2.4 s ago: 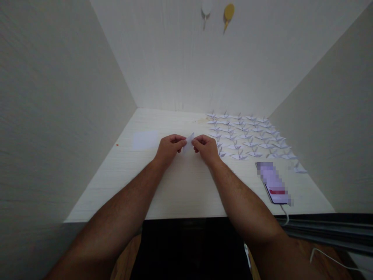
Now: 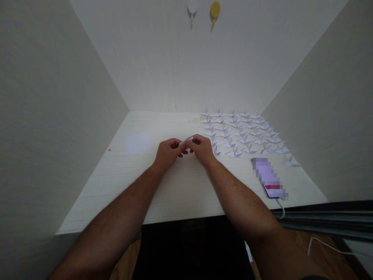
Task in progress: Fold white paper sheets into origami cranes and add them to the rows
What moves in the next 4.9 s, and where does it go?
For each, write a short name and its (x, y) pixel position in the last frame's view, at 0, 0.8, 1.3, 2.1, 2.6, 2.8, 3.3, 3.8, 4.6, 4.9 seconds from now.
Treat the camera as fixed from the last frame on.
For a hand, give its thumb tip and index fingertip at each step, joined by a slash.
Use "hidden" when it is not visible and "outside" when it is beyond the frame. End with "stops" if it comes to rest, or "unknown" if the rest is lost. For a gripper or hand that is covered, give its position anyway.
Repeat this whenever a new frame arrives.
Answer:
left hand: (190, 144)/(186, 148) (188, 144)/(183, 148) (188, 144)/(184, 148) (187, 146)/(184, 149) (184, 138)/(180, 140) (186, 140)/(182, 141) (187, 141)/(182, 146) (184, 142)/(184, 142) (186, 143)/(182, 146) (187, 143)/(182, 146)

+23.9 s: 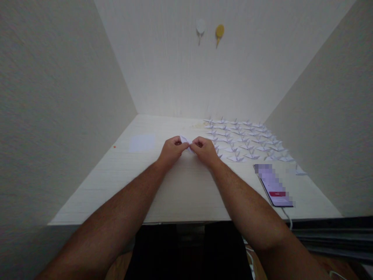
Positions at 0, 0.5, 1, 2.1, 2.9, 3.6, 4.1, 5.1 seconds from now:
left hand: (189, 144)/(186, 146) (189, 145)/(189, 146) (190, 143)/(188, 146) (190, 141)/(186, 145) (191, 144)/(187, 146) (183, 134)/(184, 142) (188, 142)/(185, 136) (189, 145)/(186, 149)

